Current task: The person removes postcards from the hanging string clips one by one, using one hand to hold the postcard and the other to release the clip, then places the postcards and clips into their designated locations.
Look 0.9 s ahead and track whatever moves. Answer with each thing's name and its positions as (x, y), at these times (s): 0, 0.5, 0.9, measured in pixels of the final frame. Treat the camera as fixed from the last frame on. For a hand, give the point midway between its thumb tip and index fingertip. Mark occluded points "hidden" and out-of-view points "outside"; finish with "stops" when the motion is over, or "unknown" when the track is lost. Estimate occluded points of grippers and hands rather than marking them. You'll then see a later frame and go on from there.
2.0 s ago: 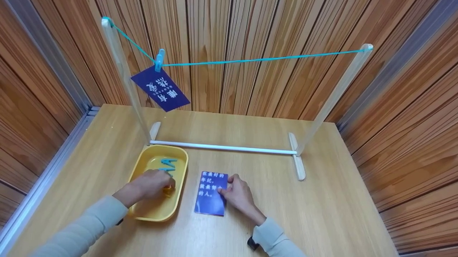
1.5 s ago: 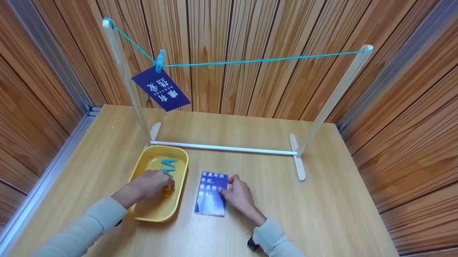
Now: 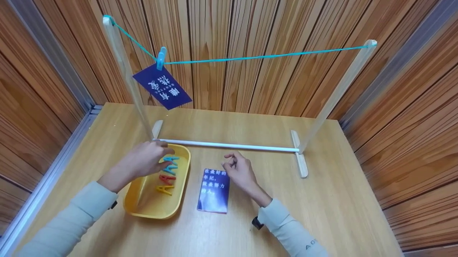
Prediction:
left hand: (177, 162) (174, 132) (166, 110)
right hand: (226, 161) (221, 148) (224, 130)

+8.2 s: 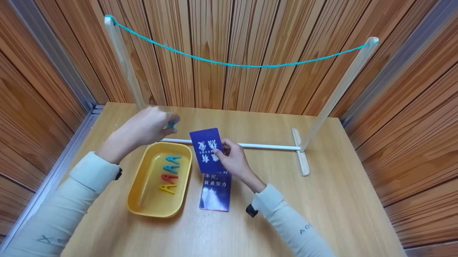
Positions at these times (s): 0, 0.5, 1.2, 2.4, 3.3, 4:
dark blue postcard with large white characters: (208, 150) (213, 163) (218, 178) (216, 189) stops
light blue clothes clip: (172, 124) (169, 136) (169, 153) (172, 187) hidden hidden
left hand: (180, 131) (179, 142) (180, 159) (179, 192) (177, 204) (176, 201)
right hand: (217, 149) (222, 161) (228, 174) (229, 185) stops

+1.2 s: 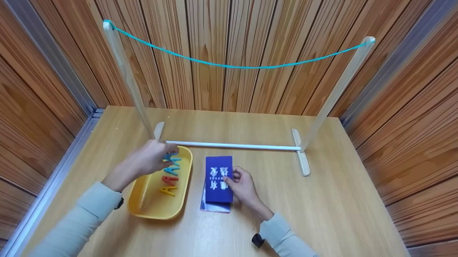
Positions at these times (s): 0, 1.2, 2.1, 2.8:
dark blue postcard with large white characters: (218, 179) (217, 190) stops
light blue clothes clip: (169, 155) (173, 189) hidden hidden
left hand: (180, 161) (180, 194) (178, 206) (177, 203)
right hand: (229, 176) (230, 186) stops

